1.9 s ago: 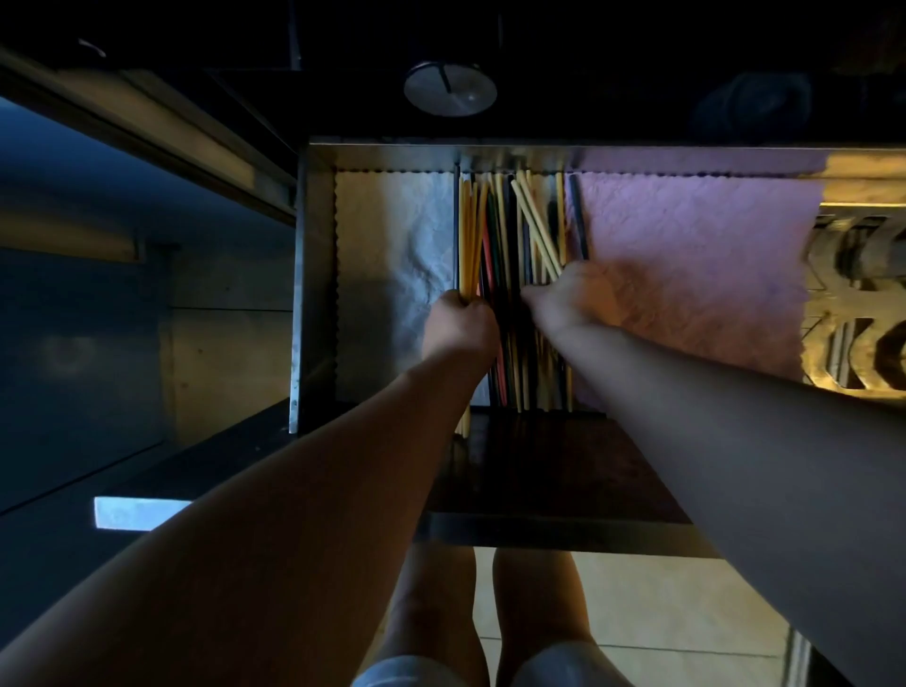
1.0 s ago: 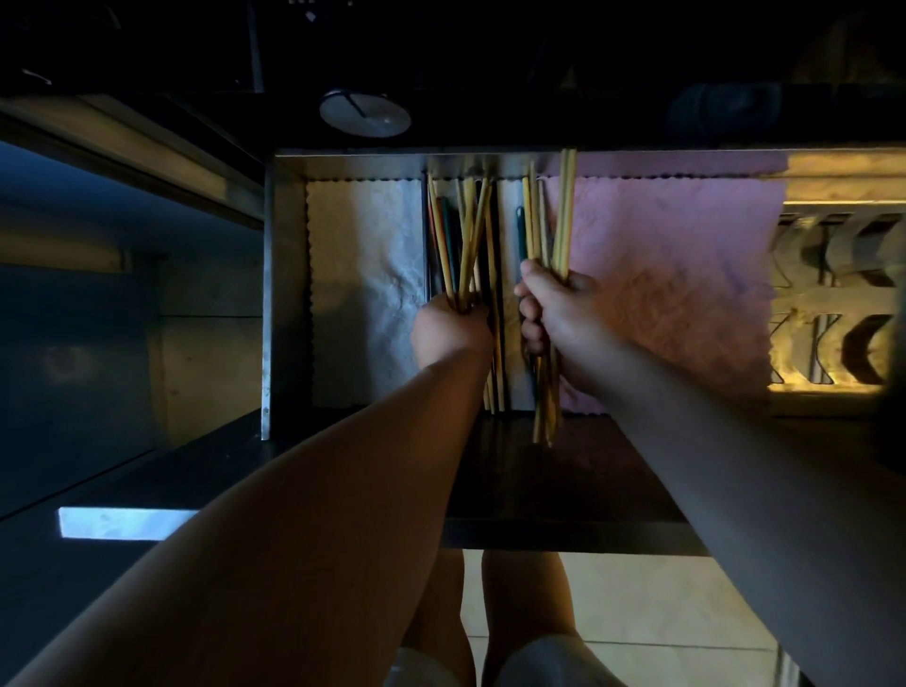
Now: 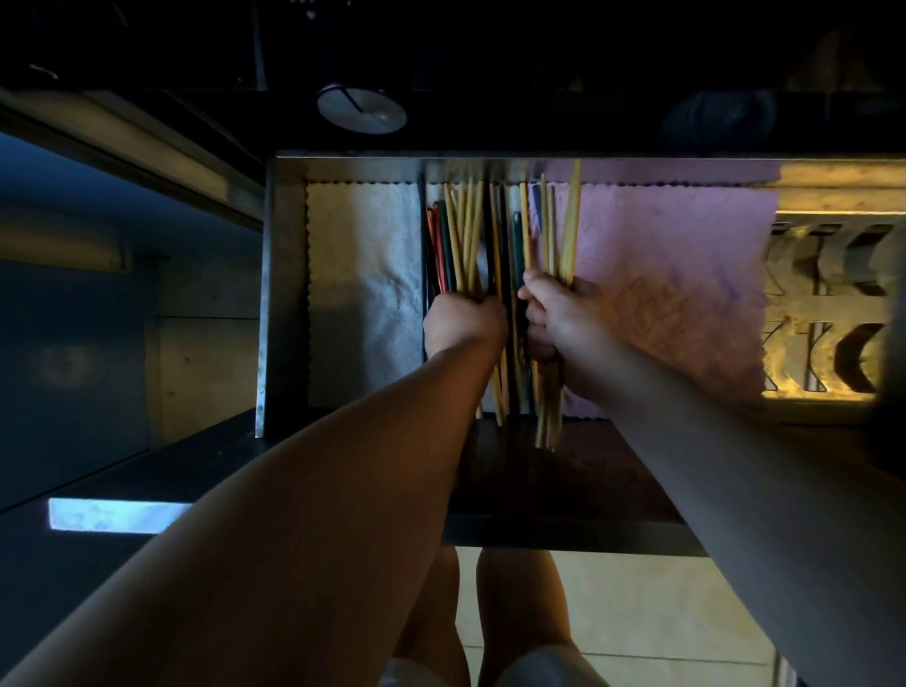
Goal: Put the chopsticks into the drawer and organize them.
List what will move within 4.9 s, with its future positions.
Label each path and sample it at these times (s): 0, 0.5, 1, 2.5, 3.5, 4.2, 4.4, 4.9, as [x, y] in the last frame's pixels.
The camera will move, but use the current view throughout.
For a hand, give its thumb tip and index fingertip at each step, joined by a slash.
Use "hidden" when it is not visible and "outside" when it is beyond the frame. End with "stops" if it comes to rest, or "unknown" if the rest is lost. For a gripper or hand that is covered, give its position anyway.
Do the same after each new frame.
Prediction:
bunch of wooden chopsticks: [466, 297] [421, 308] [412, 309] [399, 312] [468, 309] [359, 309] [349, 304] [342, 282]
bunch of wooden chopsticks: [556, 300] [537, 295] [516, 297] [566, 294] [581, 296] [439, 305] [417, 301] [402, 289]
left hand: [487, 297]/[483, 310] [436, 315]/[449, 316] [430, 290]/[435, 305] [422, 307]/[415, 310] [493, 307]/[492, 297] [376, 302]/[374, 303] [374, 331]/[354, 305] [368, 337]/[358, 252]
right hand: [523, 270]/[518, 296] [495, 278]/[505, 286] [490, 298]/[511, 297] [534, 284]/[546, 311] [551, 260]/[537, 288] [412, 294]/[412, 299] [394, 297]/[408, 281] [411, 282]/[425, 259]

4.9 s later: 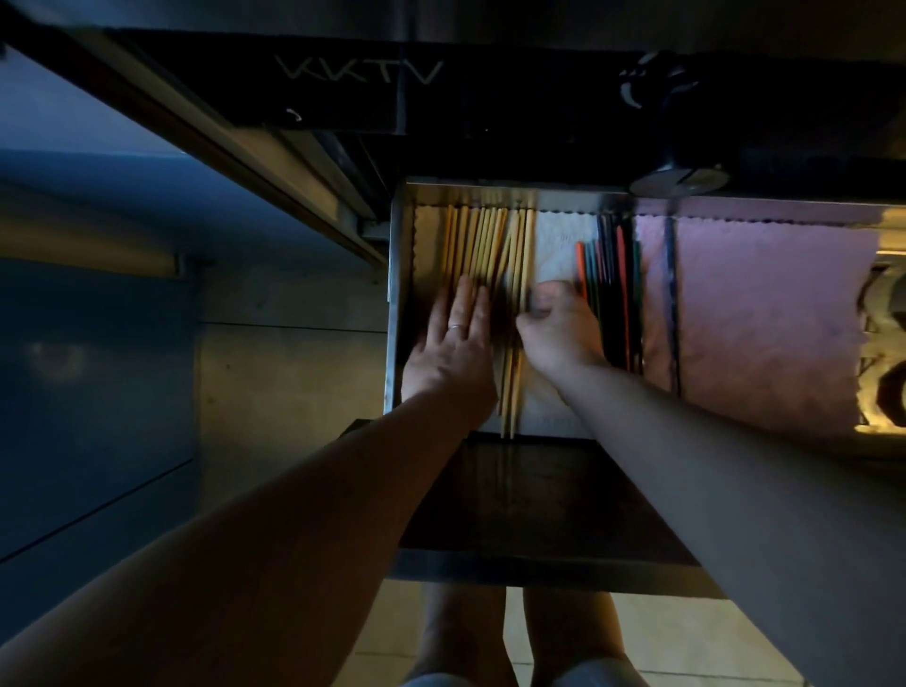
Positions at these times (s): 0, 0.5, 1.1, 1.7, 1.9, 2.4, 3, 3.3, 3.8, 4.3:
bunch of wooden chopsticks: [457, 309] [450, 308] [442, 309] [436, 308] stops
bunch of wooden chopsticks: [515, 317] [511, 317] [510, 316] [512, 317] [512, 317] [509, 314] [500, 311] [496, 311] [485, 305] [479, 305]
left hand: [481, 364]/[477, 280] [487, 357]/[472, 279] [482, 349]/[470, 267] [492, 354]/[490, 283] [493, 352]/[482, 281] [505, 359]/[514, 294] [489, 349]/[497, 298] [491, 357]/[499, 292] [487, 347]/[473, 299] [483, 360]/[470, 308]
right hand: [524, 310]/[534, 287] [511, 307]/[524, 264] [518, 311]/[521, 269] [525, 305]/[522, 269] [522, 307]/[522, 268] [531, 300]/[529, 267] [532, 302]/[524, 279] [526, 302]/[515, 285] [507, 301]/[505, 271] [506, 279]/[508, 240]

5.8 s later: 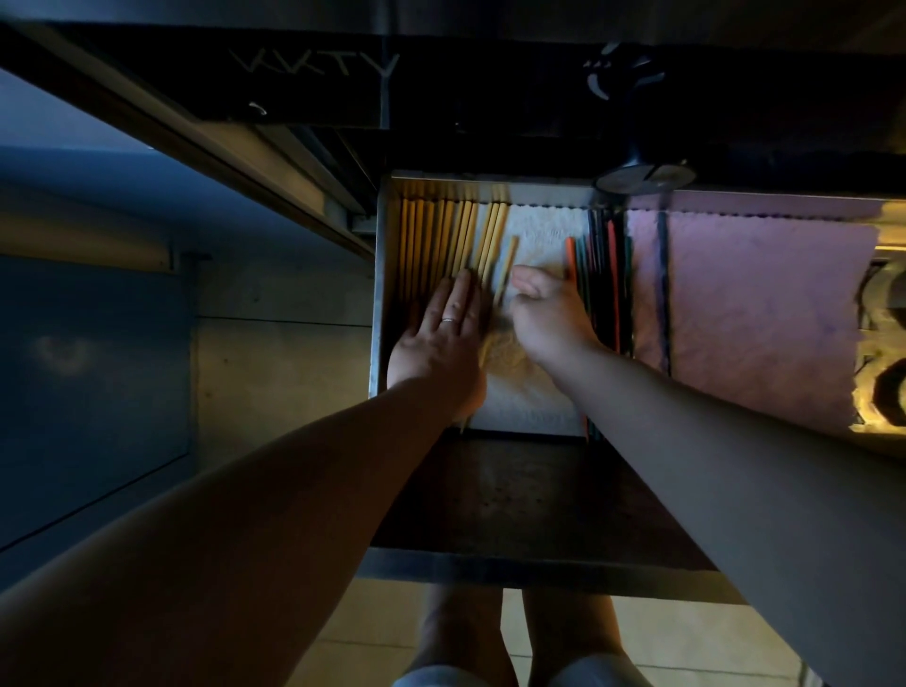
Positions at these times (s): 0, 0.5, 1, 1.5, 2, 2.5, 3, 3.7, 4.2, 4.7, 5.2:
black chopsticks: hidden hidden hidden hidden hidden hidden hidden hidden hidden [576, 314] [560, 323]
teal and green chopsticks: hidden hidden hidden hidden hidden hidden hidden hidden hidden [583, 330] [556, 330]
orange chopstick: [576, 326] [576, 326] [576, 326] [576, 326] [576, 326] [573, 331] [556, 329] [570, 328] [571, 328] [580, 329] [586, 328]
red chopstick: hidden hidden hidden hidden hidden hidden hidden hidden hidden [579, 318] [569, 339]
left hand: [474, 349]/[474, 274] [471, 350]/[465, 277] [468, 360]/[451, 285] [476, 366]/[455, 285] [608, 348]/[584, 334] [589, 347]/[581, 348] [583, 328]/[567, 335] [612, 330]/[588, 330] [625, 327]/[602, 334] [589, 320]/[605, 333] [572, 321]/[595, 329]
right hand: [510, 298]/[507, 266] [505, 290]/[495, 262] [496, 298]/[498, 266] [512, 310]/[513, 273] [643, 339]/[626, 313] [656, 350]/[623, 330] [644, 351]/[622, 328] [640, 342]/[628, 329] [636, 341]/[628, 334] [644, 344]/[623, 323] [612, 338]/[596, 321]

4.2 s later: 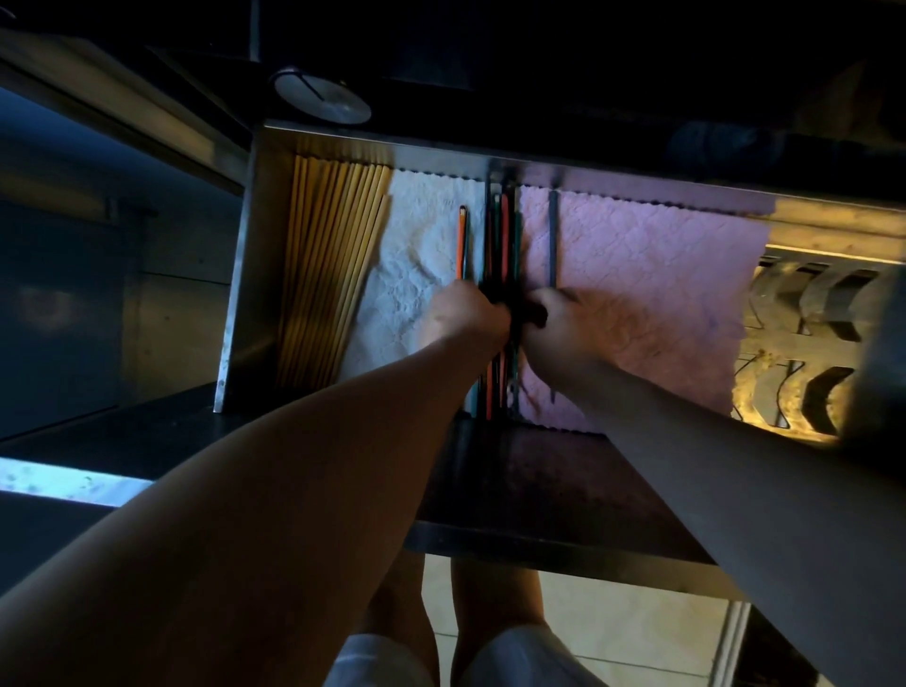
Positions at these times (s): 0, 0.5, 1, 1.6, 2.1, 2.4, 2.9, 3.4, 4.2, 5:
black chopsticks: hidden [449, 284] [422, 289] [406, 309] [432, 306] [458, 303] [456, 296] [426, 296] [412, 298] [426, 292]
teal and green chopsticks: hidden [455, 301] [419, 296] [400, 298] hidden hidden hidden [430, 300] stops
red chopstick: hidden [458, 290] [437, 308] [413, 310] [432, 298] [457, 284] [466, 287] stops
left hand: [501, 302]/[485, 309] [463, 292]/[475, 305] [435, 288]/[456, 298] [432, 289]/[437, 300] [446, 279]/[462, 294] [471, 275]/[471, 285] [461, 287]/[461, 292] [427, 291]/[435, 292] [415, 302]/[425, 296] [428, 303]/[441, 301]
right hand: [512, 317]/[509, 311] [515, 320]/[501, 299] [486, 312]/[475, 294] [454, 303]/[453, 290] [491, 299]/[486, 282] [507, 306]/[501, 293] [509, 305]/[500, 288] [497, 288]/[500, 271] [483, 284]/[488, 271] [501, 264]/[507, 267]

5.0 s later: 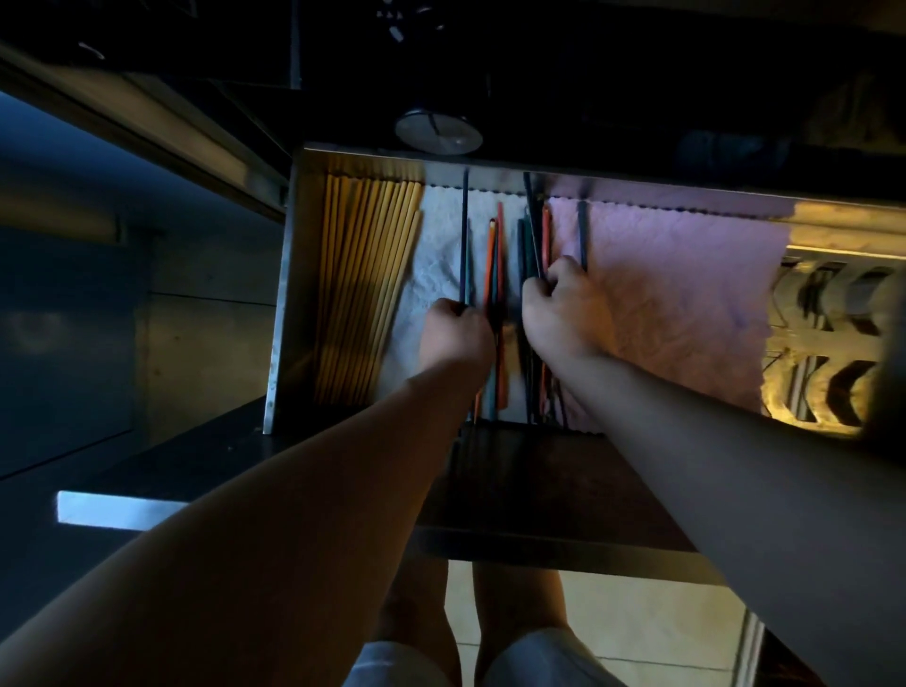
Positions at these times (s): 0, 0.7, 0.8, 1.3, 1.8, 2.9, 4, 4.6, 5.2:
black chopsticks: [463, 305] [532, 301] [536, 301] [525, 303] [462, 312] [454, 320] [416, 303] [416, 294] [411, 290]
black chopsticks: [545, 290] [619, 306] [619, 304] [608, 308] [571, 309] [558, 292] [453, 313] [427, 297] [424, 293]
left hand: [467, 316]/[477, 312] [548, 303]/[539, 292] [545, 297]/[536, 290] [559, 297]/[539, 312] [465, 304]/[467, 301] [479, 316]/[484, 315] [413, 317]/[412, 300] [397, 333]/[418, 266] [404, 343]/[423, 273]
right hand: [538, 274]/[542, 277] [616, 297]/[612, 309] [616, 295]/[612, 305] [608, 304]/[603, 314] [554, 298]/[552, 307] [540, 277]/[550, 289] [445, 307]/[440, 303] [445, 289]/[434, 284] [452, 294]/[441, 293]

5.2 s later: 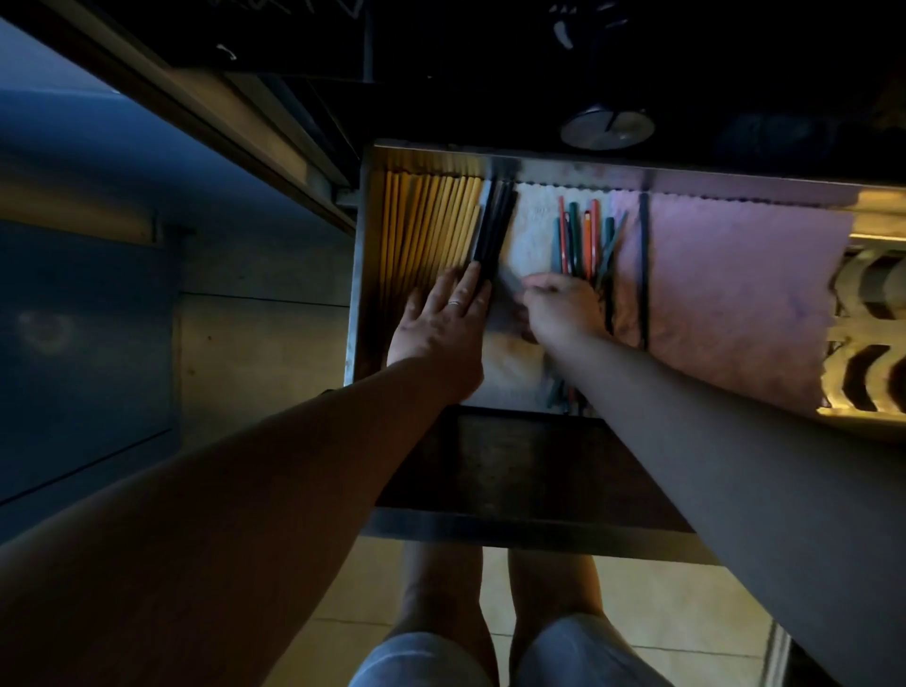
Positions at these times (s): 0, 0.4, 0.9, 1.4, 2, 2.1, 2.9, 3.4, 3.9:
teal and green chopsticks: hidden hidden [563, 307] [563, 310] [538, 317] [537, 314] [567, 290] [554, 295] [530, 301]
teal chopstick: [593, 295] [608, 297] [667, 302] [649, 303] [628, 306] [629, 300] [654, 288] [642, 294] [618, 290]
left hand: [467, 339]/[486, 269] [560, 329]/[549, 309] [594, 331]/[557, 318] [573, 328]/[558, 328] [563, 329]/[560, 329] [571, 318]/[563, 323] [600, 296]/[577, 304] [573, 286]/[563, 299] [547, 300]/[556, 305]
right hand: [516, 290]/[506, 289] [605, 300]/[588, 286] [644, 324]/[639, 332] [646, 310]/[635, 312] [631, 304]/[634, 286] [625, 297]/[634, 278] [646, 273]/[631, 282] [625, 292]/[617, 302] [598, 288]/[605, 276]

